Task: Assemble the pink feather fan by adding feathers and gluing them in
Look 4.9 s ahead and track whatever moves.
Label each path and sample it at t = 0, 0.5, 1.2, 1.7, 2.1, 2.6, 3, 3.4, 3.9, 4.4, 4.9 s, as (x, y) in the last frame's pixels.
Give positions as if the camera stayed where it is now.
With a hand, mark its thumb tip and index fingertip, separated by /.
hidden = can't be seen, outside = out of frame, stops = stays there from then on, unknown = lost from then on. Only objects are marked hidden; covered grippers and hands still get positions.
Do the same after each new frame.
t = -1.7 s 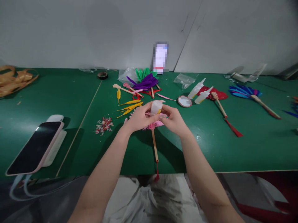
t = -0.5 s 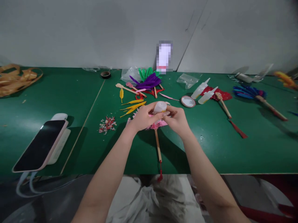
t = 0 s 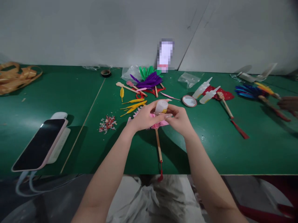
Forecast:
translucent glue bottle with yellow label: (161, 108) (161, 110) (161, 109) (162, 107) (162, 104) (163, 101) (164, 103) (164, 105) (161, 106) (157, 105) (155, 107)
left hand: (171, 117)/(170, 102) (169, 116)/(170, 104) (170, 115)/(170, 105) (171, 114)/(171, 102) (172, 111)/(172, 99) (173, 108)/(173, 95) (172, 110)/(173, 97) (173, 111)/(173, 99) (166, 110)/(165, 102) (165, 108)/(160, 104) (163, 109)/(159, 106)
right hand: (160, 116)/(155, 110) (162, 115)/(156, 112) (161, 114)/(157, 112) (162, 112)/(158, 111) (162, 109)/(159, 108) (160, 106)/(157, 103) (162, 109)/(159, 105) (162, 112)/(159, 107) (158, 114)/(158, 108) (157, 113)/(155, 112) (156, 114)/(155, 115)

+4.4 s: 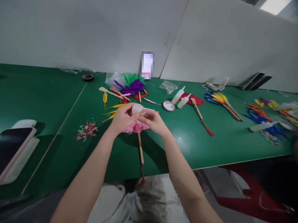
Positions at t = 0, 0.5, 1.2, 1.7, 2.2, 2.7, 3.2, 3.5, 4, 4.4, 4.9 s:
translucent glue bottle with yellow label: (138, 111) (136, 112) (135, 111) (118, 110) (126, 118) (128, 118) (130, 120) (130, 120) (129, 120) (125, 117) (128, 118)
left hand: (144, 113)/(141, 110) (143, 114)/(139, 112) (143, 113)/(139, 110) (126, 109)/(121, 109) (133, 117)/(127, 115) (134, 118)/(128, 115) (136, 121)/(131, 118) (135, 121)/(130, 117) (136, 120)/(129, 120) (130, 115)/(126, 116) (134, 117)/(128, 116)
right hand: (137, 118)/(136, 117) (136, 119)/(136, 120) (138, 120)/(135, 122) (150, 127)/(149, 117) (137, 145)/(140, 123) unknown

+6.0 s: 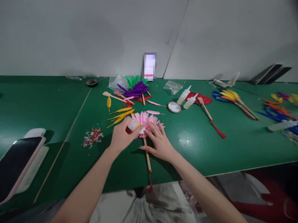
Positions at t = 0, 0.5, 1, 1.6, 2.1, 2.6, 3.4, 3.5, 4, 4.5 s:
translucent glue bottle with yellow label: (135, 126) (134, 125) (136, 126) (135, 128) (127, 122) (129, 123) (132, 125) (132, 125) (134, 126) (134, 127)
left hand: (141, 126)/(135, 125) (141, 125)/(135, 123) (142, 126)/(136, 124) (141, 126)/(135, 126) (133, 119)/(127, 122) (136, 120)/(129, 122) (140, 124)/(133, 124) (140, 125)/(134, 125) (141, 126)/(134, 126) (142, 126)/(135, 126)

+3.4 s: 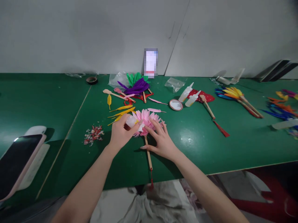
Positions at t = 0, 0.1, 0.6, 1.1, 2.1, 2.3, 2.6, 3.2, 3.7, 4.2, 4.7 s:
left hand: (140, 122)/(134, 122) (141, 122)/(134, 122) (142, 124)/(135, 124) (143, 124)/(136, 124) (140, 123)/(134, 124) (138, 120)/(133, 122) (143, 124)/(138, 122) (146, 126)/(139, 126) (146, 127)/(140, 125) (146, 126)/(140, 125) (145, 125)/(138, 124)

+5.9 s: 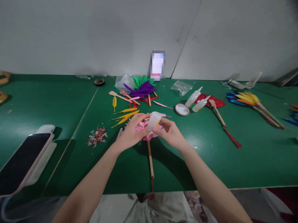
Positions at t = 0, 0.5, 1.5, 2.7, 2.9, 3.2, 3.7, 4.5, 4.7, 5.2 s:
translucent glue bottle with yellow label: (154, 122) (151, 125) (152, 124) (152, 124) (152, 125) (153, 126) (152, 128) (154, 125) stops
left hand: (153, 128)/(152, 117) (158, 134)/(156, 120) (158, 132)/(158, 121) (158, 133)/(158, 117) (158, 133)/(159, 117) (157, 133)/(160, 120) (157, 137)/(159, 123) (159, 132)/(161, 119) (161, 131)/(162, 118) (162, 130)/(162, 117)
right hand: (151, 129)/(148, 122) (150, 132)/(146, 123) (153, 130)/(152, 128) (149, 128)/(148, 124) (150, 129)/(147, 125) (150, 131)/(148, 127) (148, 131)/(148, 129) (157, 129)/(151, 130) (157, 128)/(154, 131) (156, 127)/(153, 129)

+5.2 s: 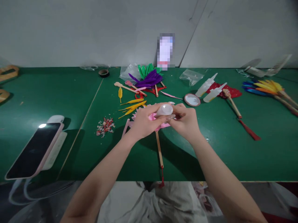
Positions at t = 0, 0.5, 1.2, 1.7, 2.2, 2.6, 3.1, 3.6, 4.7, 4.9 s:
translucent glue bottle with yellow label: (164, 111) (165, 113) (168, 110) (168, 110) (164, 113) (169, 111) (165, 112) (164, 115) stops
left hand: (173, 119)/(173, 105) (173, 120)/(173, 104) (156, 104)/(163, 98) (146, 100)/(155, 101) (144, 99)/(155, 102) (144, 100)/(154, 103) (146, 101)/(156, 105) (145, 102)/(155, 107) (145, 102)/(154, 103) (145, 102)/(154, 104)
right hand: (167, 116)/(162, 118) (168, 118)/(161, 117) (162, 114)/(163, 112) (161, 114)/(162, 109) (158, 118)/(159, 113) (162, 115)/(163, 111) (160, 118)/(163, 116) (159, 119)/(161, 118) (156, 122)/(157, 119) (156, 122)/(157, 119)

